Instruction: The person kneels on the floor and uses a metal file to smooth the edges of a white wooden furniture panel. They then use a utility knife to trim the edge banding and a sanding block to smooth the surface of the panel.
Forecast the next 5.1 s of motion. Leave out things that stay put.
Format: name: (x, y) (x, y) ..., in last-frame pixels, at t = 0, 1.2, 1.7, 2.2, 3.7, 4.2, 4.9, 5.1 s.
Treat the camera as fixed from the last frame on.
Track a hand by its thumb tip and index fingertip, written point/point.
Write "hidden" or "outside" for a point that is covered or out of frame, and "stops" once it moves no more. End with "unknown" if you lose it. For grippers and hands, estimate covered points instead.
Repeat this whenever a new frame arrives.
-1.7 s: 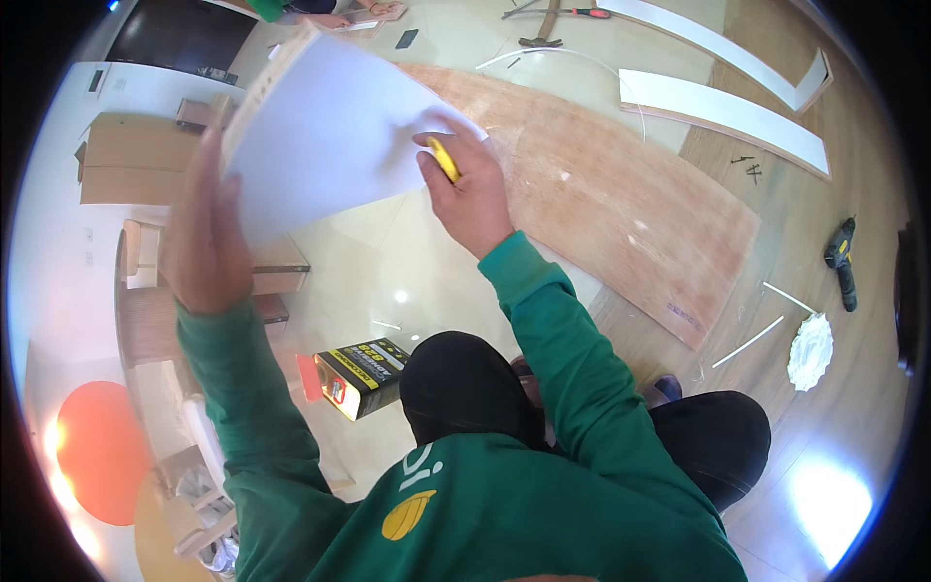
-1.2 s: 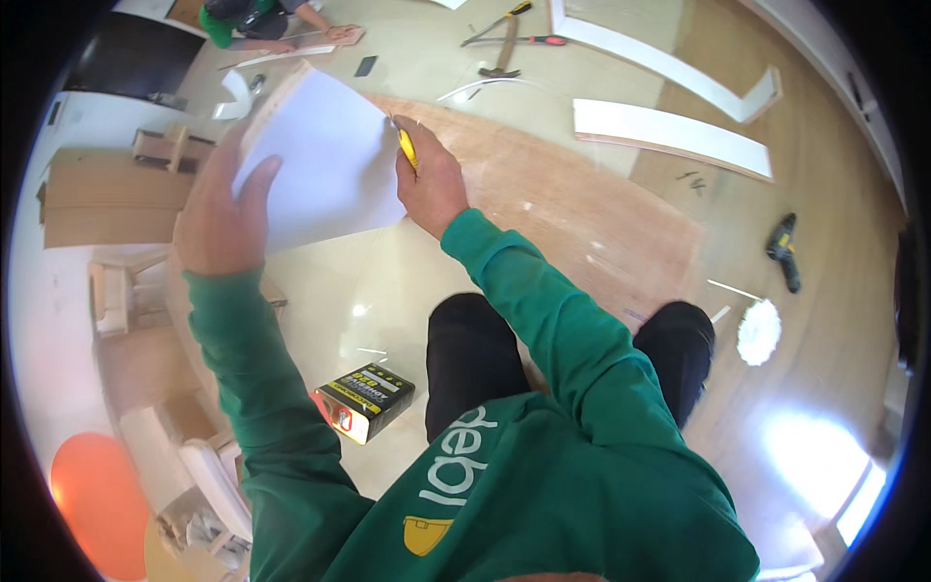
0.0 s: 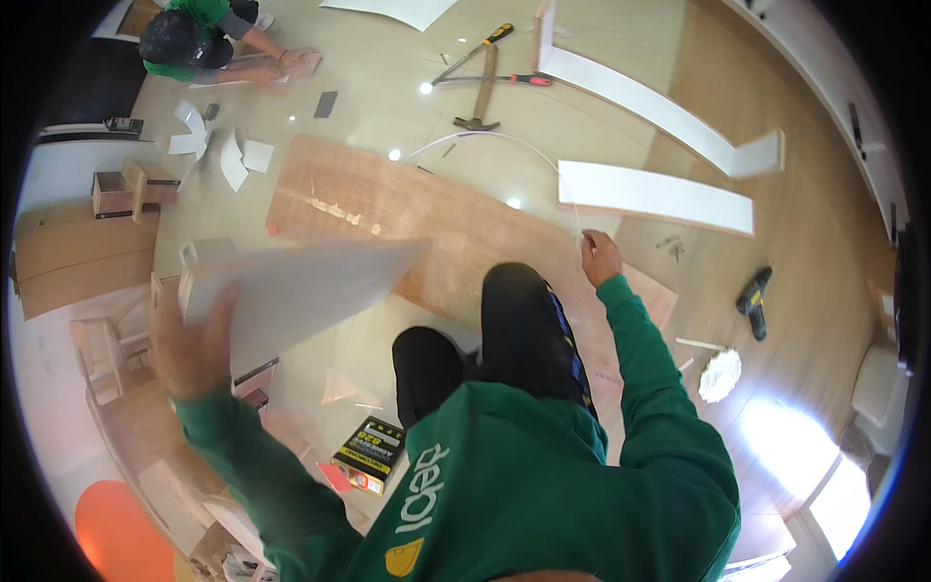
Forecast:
white laminated plywood panel: (298, 294) (262, 275) (311, 417) (327, 390) (388, 346) (399, 354) (403, 348) (405, 335)
metal file with red handle: (502, 79) (435, 234) (463, 333) (463, 317) (345, 414) (356, 426) (365, 377) (415, 354)
left hand: (219, 299)/(178, 272) (220, 283)/(196, 271) (271, 436)/(247, 425) (286, 447)/(269, 441) (377, 396)/(366, 388) (386, 398)/(375, 391) (406, 404)/(389, 394) (395, 388)/(376, 376)
right hand: (585, 242)/(587, 231) (461, 276)/(461, 291) (481, 344)/(479, 343) (464, 329)/(471, 325) (409, 404)/(415, 399) (424, 412)/(432, 404) (408, 363)/(423, 354) (468, 359)/(475, 358)

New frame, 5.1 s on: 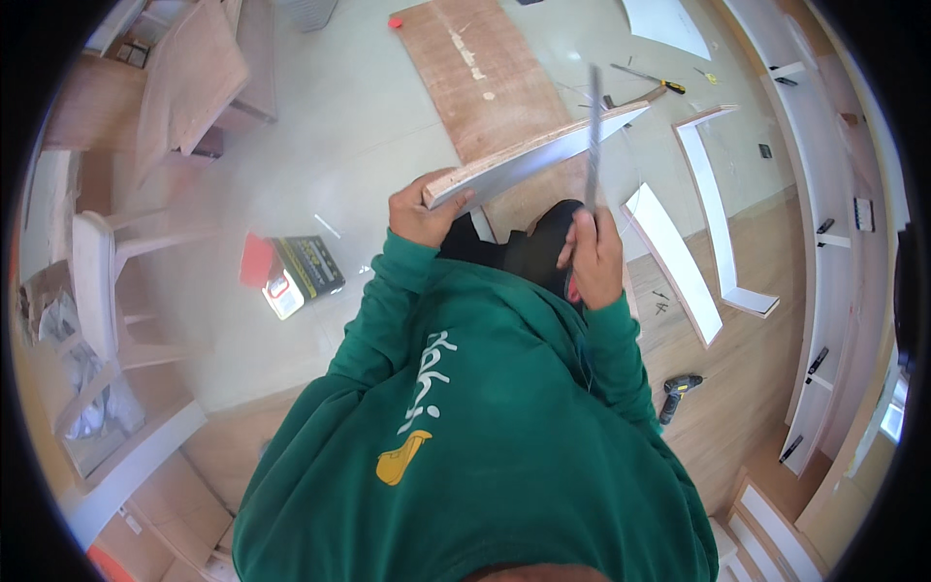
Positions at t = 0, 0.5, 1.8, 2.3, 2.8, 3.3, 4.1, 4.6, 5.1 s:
white laminated plywood panel: (535, 160) (533, 127) (525, 125) (524, 127) (524, 121) (526, 124) (526, 117) (531, 116) (567, 125)
metal file with red handle: (594, 167) (545, 179) (456, 167) (456, 147) (458, 153) (465, 180) (484, 137) (482, 193) (480, 164)
left hand: (471, 195)/(454, 174) (459, 139)/(444, 130) (451, 177)/(445, 175) (466, 172)/(460, 166) (466, 178)/(457, 171) (466, 177)/(456, 181) (465, 176)/(455, 168) (459, 189)/(447, 186) (475, 195)/(470, 174)
right hand: (584, 216)/(574, 225) (556, 220)/(562, 227) (477, 190)/(490, 195) (477, 167)/(491, 171) (481, 179)/(495, 182) (490, 204)/(506, 207) (502, 157)/(514, 160) (499, 212)/(512, 211) (500, 187)/(513, 194)

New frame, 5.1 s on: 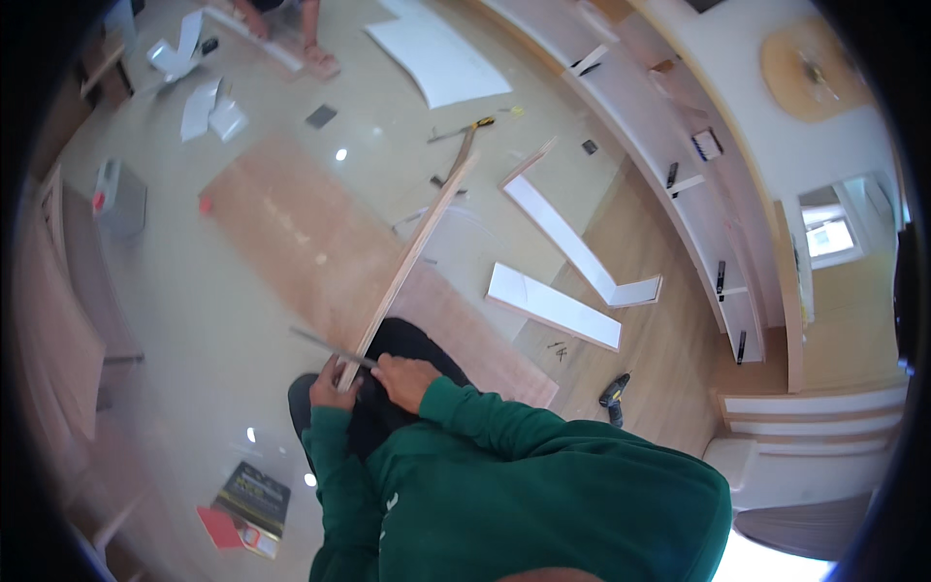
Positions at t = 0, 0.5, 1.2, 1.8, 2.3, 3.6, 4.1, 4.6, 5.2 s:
white laminated plywood panel: (407, 265) (398, 263) (389, 258) (383, 260) (375, 255) (382, 252) stops
metal file with red handle: (349, 355) (370, 329) (367, 340) (360, 300) (363, 241) (380, 333) (378, 331) (397, 245) (433, 170)
left hand: (357, 377)/(342, 357) (344, 357)/(334, 351) (339, 346)/(320, 335) (339, 348)/(321, 337) (338, 348)/(321, 338) (344, 354)/(330, 346) (351, 356)/(338, 348) (352, 353)/(338, 345) (322, 338)/(315, 323)
right hand: (378, 370)/(391, 368) (399, 350)/(413, 351) (398, 358)/(412, 358) (386, 321)/(397, 318) (386, 267)/(398, 270) (408, 353)/(419, 349) (407, 344)/(418, 338) (417, 271)/(427, 274) (441, 202)/(444, 217)

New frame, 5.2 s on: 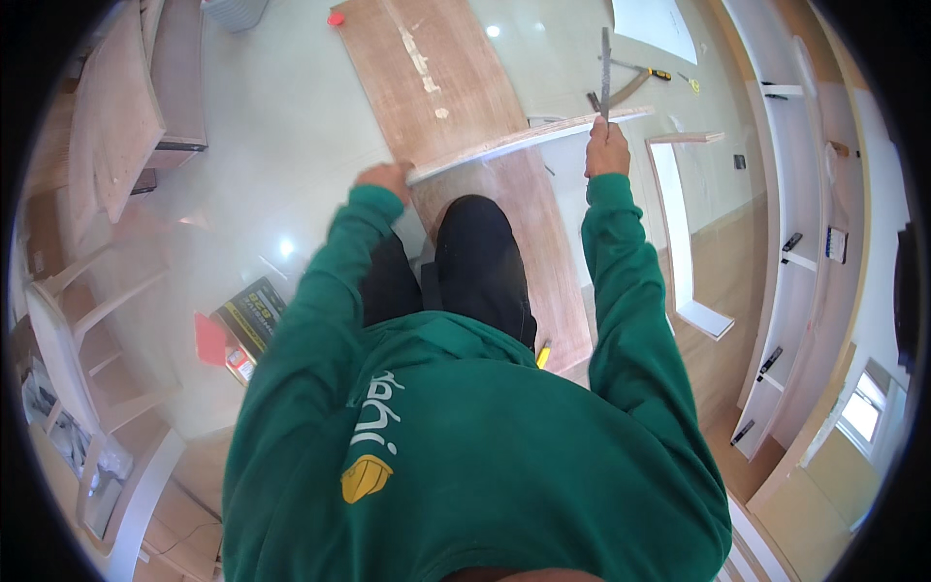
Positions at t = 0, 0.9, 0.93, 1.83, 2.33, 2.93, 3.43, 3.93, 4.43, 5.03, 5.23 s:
white laminated plywood panel: (521, 143) (519, 160) (518, 162) (504, 168) (507, 173) (509, 164) (503, 174) (500, 178) (505, 178) (503, 175) (491, 181)
metal file with red handle: (605, 90) (509, 203) (505, 204) (512, 202) (561, 144) (519, 192) (510, 215) (554, 184) (612, 141) (605, 147) (610, 194)
left hand: (409, 191)/(410, 173) (435, 205)/(425, 174) (442, 201)/(430, 170) (466, 189)/(453, 175) (466, 189)/(455, 175) (463, 192)/(452, 171) (466, 196)/(458, 184) (469, 198)/(459, 185) (469, 192)/(461, 183) (466, 192)/(458, 175) (445, 193)/(440, 175)
right hand: (598, 124)/(592, 140) (517, 242)/(523, 249) (515, 243)/(522, 250) (529, 228)/(536, 228) (558, 180)/(563, 189) (528, 229)/(533, 230) (532, 240)/(538, 241) (556, 208)/(563, 216) (594, 177)/(597, 188) (601, 175)/(596, 187) (601, 227)/(590, 237)

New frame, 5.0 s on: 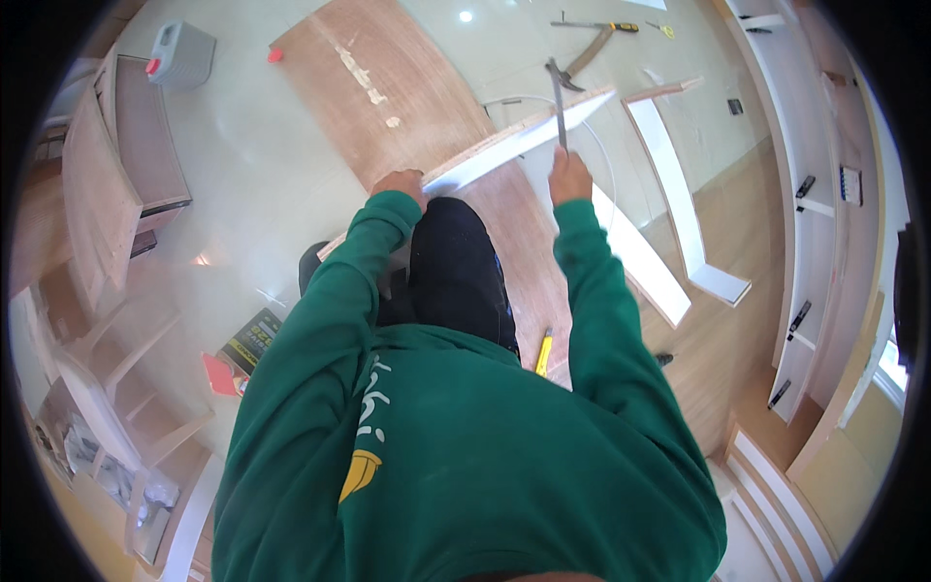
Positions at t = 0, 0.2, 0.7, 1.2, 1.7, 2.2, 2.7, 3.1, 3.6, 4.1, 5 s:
white laminated plywood panel: (458, 172) (448, 180) (476, 173) (483, 170) (482, 171) (481, 174) (484, 177) (483, 184) (485, 181) (498, 182) (483, 139)
yellow utility knife: (544, 354) (544, 354) (544, 354) (544, 354) (544, 354) (544, 354) (544, 354) (544, 354) (544, 354) (544, 354) (567, 296)
metal file with red handle: (560, 116) (575, 167) (530, 192) (554, 166) (531, 197) (556, 182) (620, 147) (606, 165) (636, 160) (624, 219) (502, 265)
left hand: (424, 198)/(413, 182) (402, 204)/(396, 186) (477, 184)/(468, 157) (484, 172)/(470, 162) (483, 186)/(468, 176) (480, 183)/(465, 177) (485, 187)/(470, 180) (485, 188)/(471, 184) (484, 189)/(470, 180) (476, 189)/(469, 165) (408, 205)/(389, 188)
right hand: (560, 147)/(562, 161) (570, 204)/(563, 217) (531, 233)/(537, 242) (548, 204)/(552, 211) (542, 226)/(547, 231) (560, 215)/(563, 225) (605, 188)/(609, 197) (597, 201)/(599, 210) (596, 200)/(604, 203) (601, 243)/(598, 254) (557, 288)/(565, 280)

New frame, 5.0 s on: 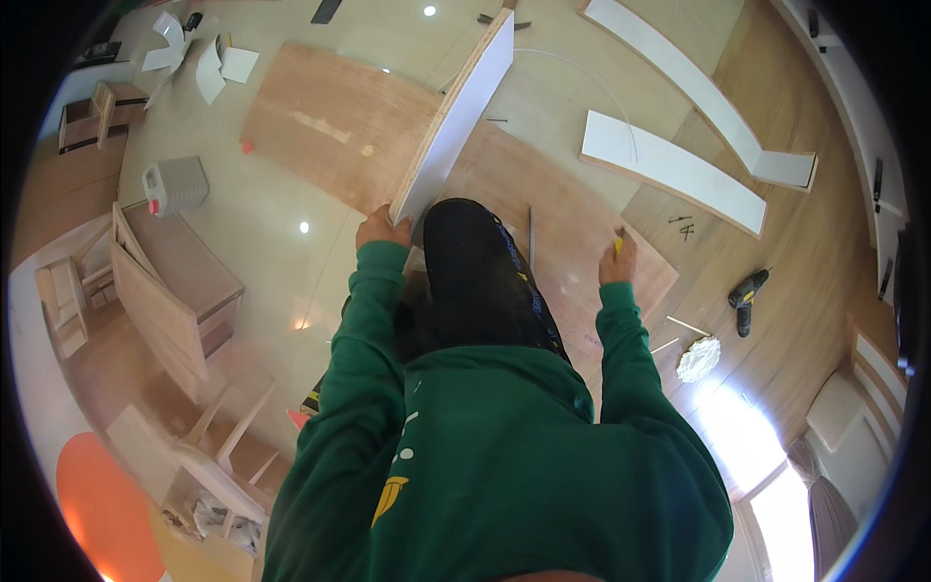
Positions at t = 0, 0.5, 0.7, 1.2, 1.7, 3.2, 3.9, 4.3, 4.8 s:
white laminated plywood panel: (454, 124) (453, 126) (462, 123) (454, 121) (436, 122) (419, 124) (414, 141) (403, 154) (400, 195)
yellow utility knife: (618, 247) (525, 64) (516, 43) (523, 47) hidden (421, 190) (412, 200) (408, 206) (413, 193)
left hand: (410, 220)/(389, 212) (408, 248)/(392, 221) (415, 259)/(408, 221) (406, 262)/(405, 215) (403, 251)/(393, 210) (402, 247)/(385, 209) (375, 228)/(397, 238) (368, 218)/(396, 211) (378, 229)/(399, 212)
right hand: (609, 242)/(615, 229) (528, 25)/(531, 22) (519, 4)/(528, 3) outside (439, 98)/(439, 95) (393, 166)/(396, 162) outside (382, 196)/(379, 192) (371, 165)/(375, 161)

